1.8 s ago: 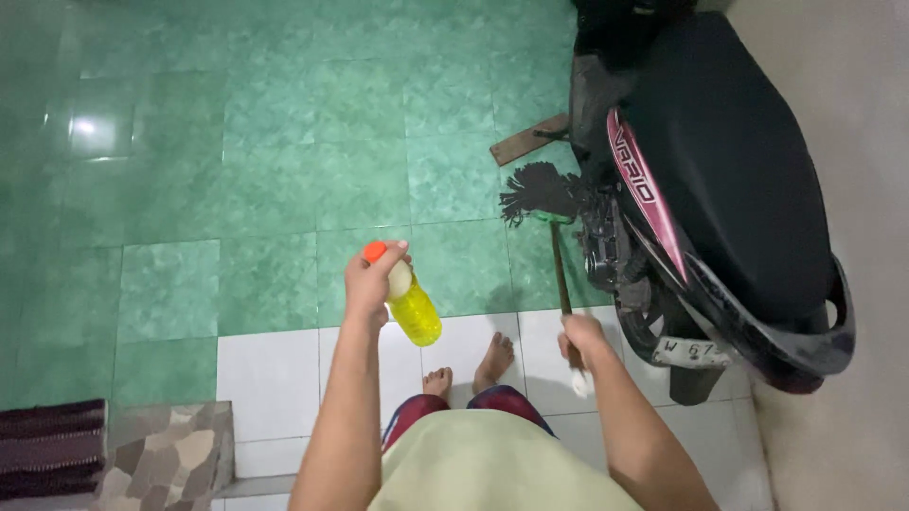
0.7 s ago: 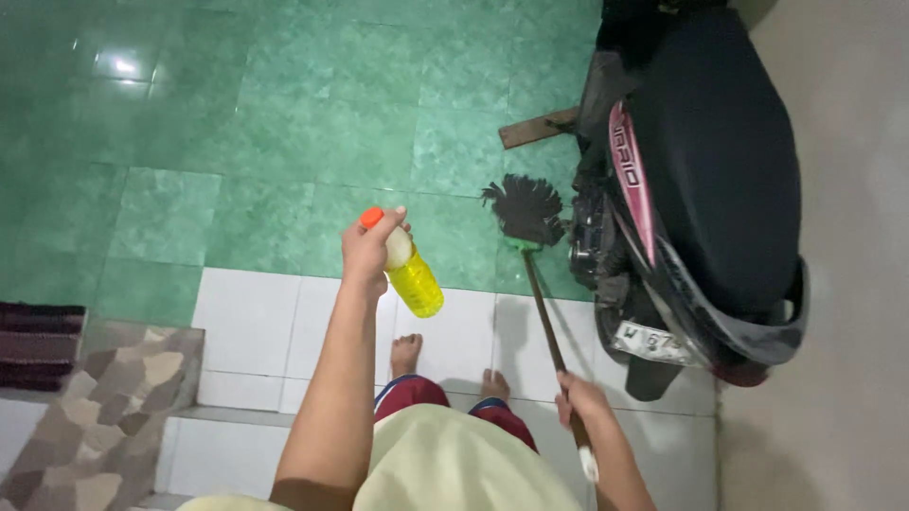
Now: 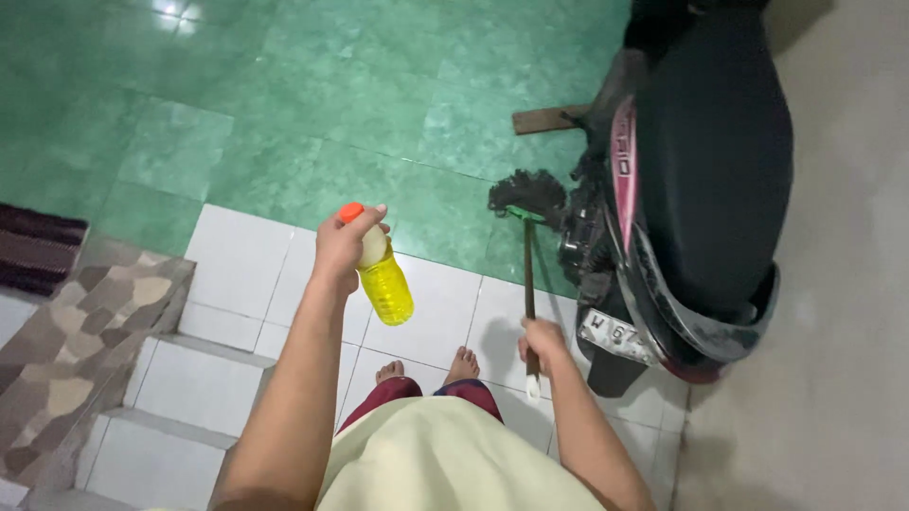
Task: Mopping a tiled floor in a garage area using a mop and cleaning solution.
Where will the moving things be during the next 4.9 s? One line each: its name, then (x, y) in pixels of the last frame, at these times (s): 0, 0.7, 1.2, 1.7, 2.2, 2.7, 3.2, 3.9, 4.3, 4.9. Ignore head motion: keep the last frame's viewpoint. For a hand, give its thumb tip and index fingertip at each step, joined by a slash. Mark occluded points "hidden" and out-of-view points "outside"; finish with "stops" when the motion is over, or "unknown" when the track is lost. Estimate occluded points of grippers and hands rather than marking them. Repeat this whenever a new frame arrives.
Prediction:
black string mop with green socket and brown handle: (528, 270) (437, 293) (383, 270) (352, 238) (350, 222) (308, 223) (317, 300) (327, 356) (339, 376) (434, 250)
bottle of yellow cleaner with orange cap: (379, 268) (290, 317) (221, 338) (210, 335) (221, 292) (202, 366) (220, 426) (241, 471) (270, 474) (291, 381)
left hand: (382, 209)/(377, 214) (277, 257)/(278, 264) (197, 284)/(201, 292) (186, 284)/(191, 291) (188, 248)/(193, 256) (148, 337)/(155, 345) (159, 414)/(168, 416) (179, 461)/(187, 464) (211, 451)/(217, 453) (245, 346)/(249, 350)
right hand: (526, 319)/(521, 334) (461, 346)/(461, 358) (417, 332)/(417, 335) (381, 279)/(388, 289) (402, 272)/(399, 272) (348, 250)/(354, 250) (392, 296)/(396, 296) (415, 328)/(417, 325) (421, 366)/(420, 360) (504, 281)/(502, 282)

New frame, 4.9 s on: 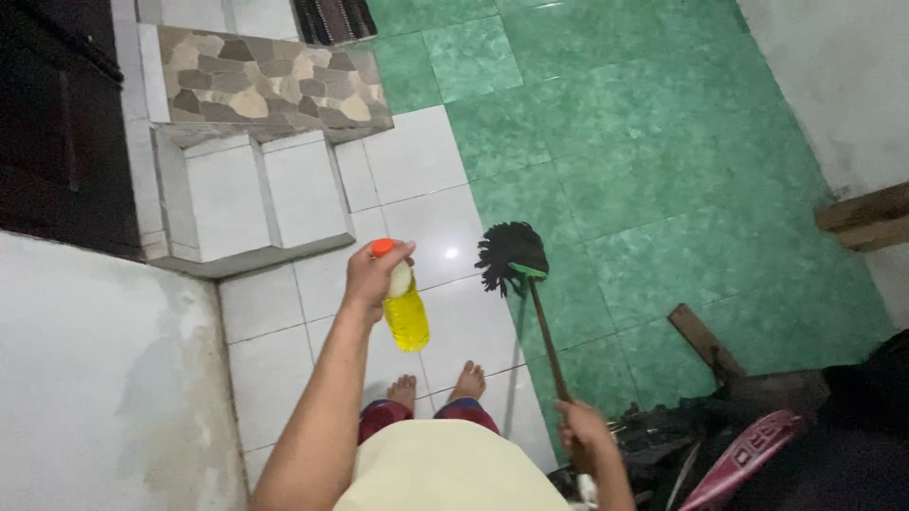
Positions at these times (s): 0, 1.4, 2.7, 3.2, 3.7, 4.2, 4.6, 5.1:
black string mop with green socket and brown handle: (544, 326) (323, 341) (319, 284) (262, 287) (237, 280) (231, 272) (234, 297) (252, 351)
bottle of yellow cleaner with orange cap: (402, 299) (214, 464) (314, 414) (304, 428) (306, 442) (301, 444) (306, 463) outside
left hand: (411, 248)/(405, 250) (147, 442)/(152, 449) (254, 410)/(263, 416) (243, 426)/(253, 430) (245, 444)/(259, 446) (241, 451)/(252, 455) (243, 474)/(256, 473) outside
right hand: (561, 408)/(557, 407) (427, 338)/(418, 323) (390, 245)/(384, 249) (296, 268)/(303, 265) (271, 255)/(279, 251) (266, 242)/(272, 242) (274, 283)/(280, 280) (301, 346)/(301, 349)

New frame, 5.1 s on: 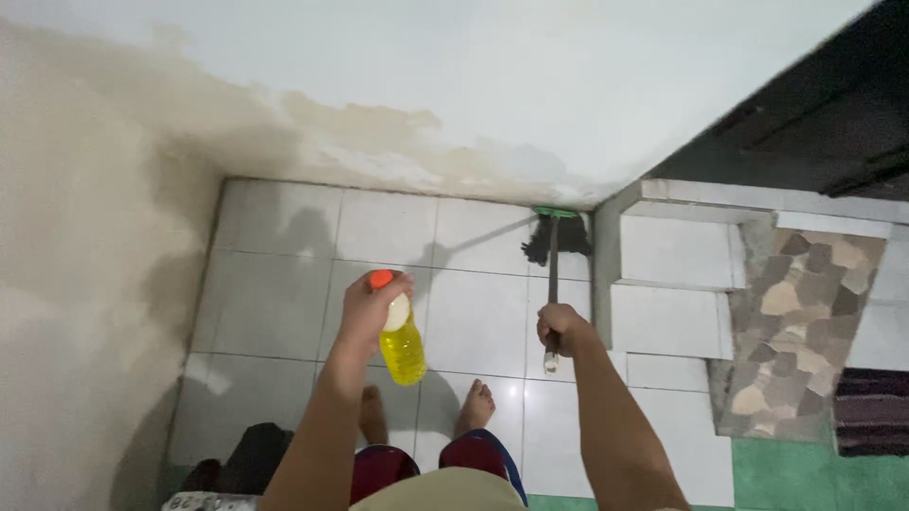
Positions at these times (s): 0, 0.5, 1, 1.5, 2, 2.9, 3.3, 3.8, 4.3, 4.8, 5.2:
black string mop with green socket and brown handle: (554, 273) (473, 269) (358, 257) (286, 260) (197, 267) (189, 259) (372, 245) (264, 207) (252, 178) (230, 154) (228, 143)
bottle of yellow cleaner with orange cap: (398, 332) (296, 339) (215, 371) (166, 394) (116, 393) (117, 413) (143, 362) (163, 298) (174, 305) (188, 317) (190, 313)
left hand: (408, 279)/(404, 282) (298, 287)/(302, 285) (200, 321)/(207, 320) (144, 349)/(152, 347) (88, 356)/(92, 357) (83, 382)/(91, 382) (111, 327)/(118, 329) (134, 264)/(138, 269) (141, 277)/(147, 283) (157, 290)/(161, 296) (163, 286)/(166, 292)
right hand: (542, 314)/(539, 314) (452, 335)/(452, 335) (334, 301)/(338, 300) (271, 314)/(278, 303) (207, 323)/(205, 314) (241, 294)/(247, 294) (479, 298)/(483, 299) (301, 205)/(317, 214) (298, 164)/(310, 173) (266, 131)/(276, 148) (264, 111)/(275, 128)

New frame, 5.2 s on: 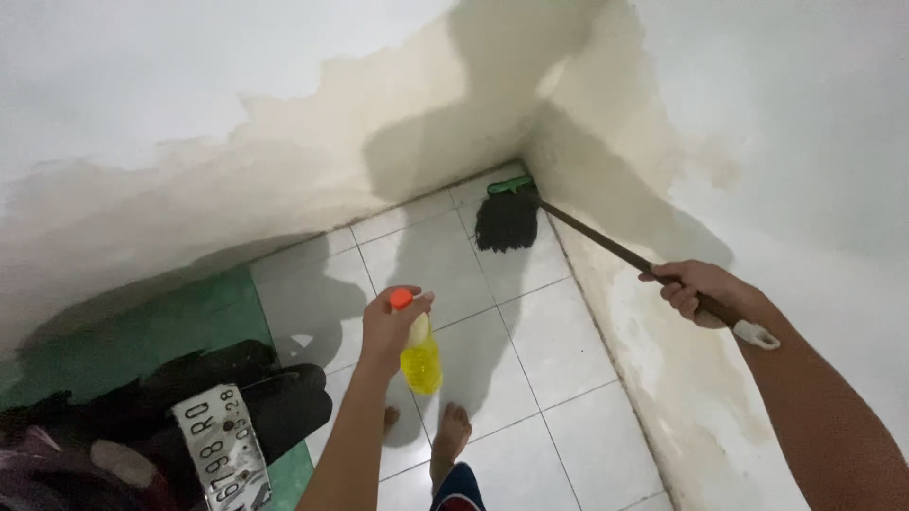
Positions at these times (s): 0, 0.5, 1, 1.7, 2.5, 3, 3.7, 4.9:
black string mop with green socket and brown handle: (596, 237) (581, 216) (554, 277) (503, 399) (432, 410) (407, 330) (447, 449) outside
bottle of yellow cleaner with orange cap: (416, 343) (403, 344) (406, 371) (360, 398) (307, 425) (257, 427) (333, 481) outside
left hand: (431, 303)/(422, 296) (413, 299)/(406, 293) (417, 321)/(409, 314) (384, 348)/(381, 336) (328, 374)/(328, 363) (277, 377)/(282, 367) (370, 439)/(371, 424) outside
right hand: (661, 268)/(644, 281) (636, 242)/(625, 254) (589, 333)/(583, 345) (515, 479)/(514, 494) outside (417, 409)/(411, 423) outside outside

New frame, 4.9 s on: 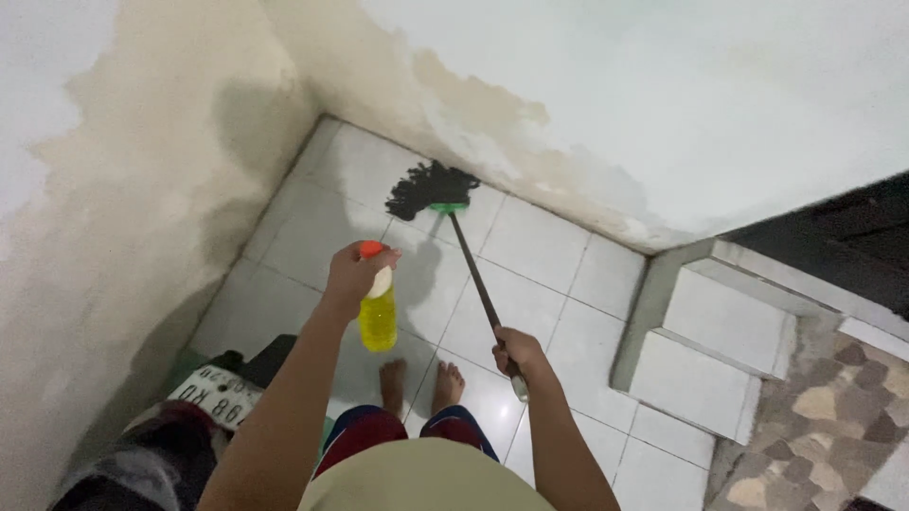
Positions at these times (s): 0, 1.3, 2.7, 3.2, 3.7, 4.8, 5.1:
black string mop with green socket and brown handle: (472, 265) (483, 317) (491, 351) (440, 366) (399, 283) (386, 311) (380, 354)
bottle of yellow cleaner with orange cap: (376, 298) (441, 312) (359, 328) (340, 309) (298, 311) (249, 301) (268, 293)
left hand: (394, 252)/(389, 253) (459, 266)/(449, 261) (381, 321)/(357, 321) (359, 312)/(342, 299) (320, 308)/(295, 298) (271, 295)/(251, 283) (291, 288)/(268, 274)
right hand: (498, 327)/(500, 340) (465, 361)/(464, 342) (511, 412)/(506, 421) (498, 462)/(496, 460) (425, 335)/(426, 345) (430, 381)/(432, 389) (422, 432)/(423, 438)

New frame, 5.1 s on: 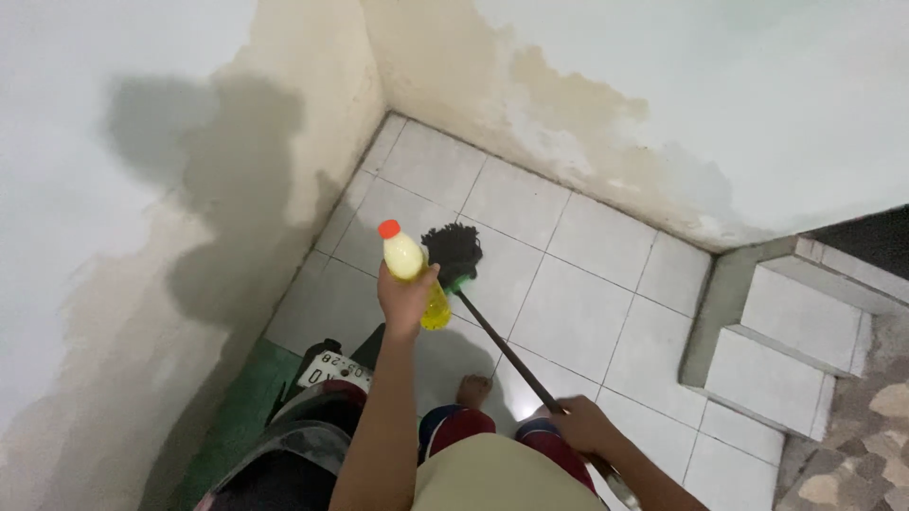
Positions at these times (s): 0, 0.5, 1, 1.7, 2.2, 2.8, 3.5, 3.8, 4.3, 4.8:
black string mop with green socket and brown handle: (496, 338) (517, 318) (581, 343) (631, 384) (667, 329) (687, 391) (694, 414) (737, 386) (686, 445) (681, 389)
bottle of yellow cleaner with orange cap: (413, 274) (463, 271) (513, 288) (567, 307) (603, 308) (642, 336) (651, 347) (653, 352) (637, 360) (589, 369)
left hand: (436, 270)/(411, 257) (486, 270)/(462, 254) (538, 290)/(518, 270) (592, 316)/(568, 292) (627, 321)/(606, 292) (669, 350)/(645, 319) (677, 360)/(651, 331) (681, 365)/(656, 337) (665, 373)/(638, 344) (618, 378)/(593, 350)
right hand: (546, 413)/(544, 419) (550, 390)/(554, 408) (582, 423)/(582, 449) (634, 468)/(628, 485) (662, 372)/(662, 384) (668, 441)/(662, 458) (676, 484)/(660, 486) (720, 433)/(719, 443) outside (679, 447)/(675, 461)

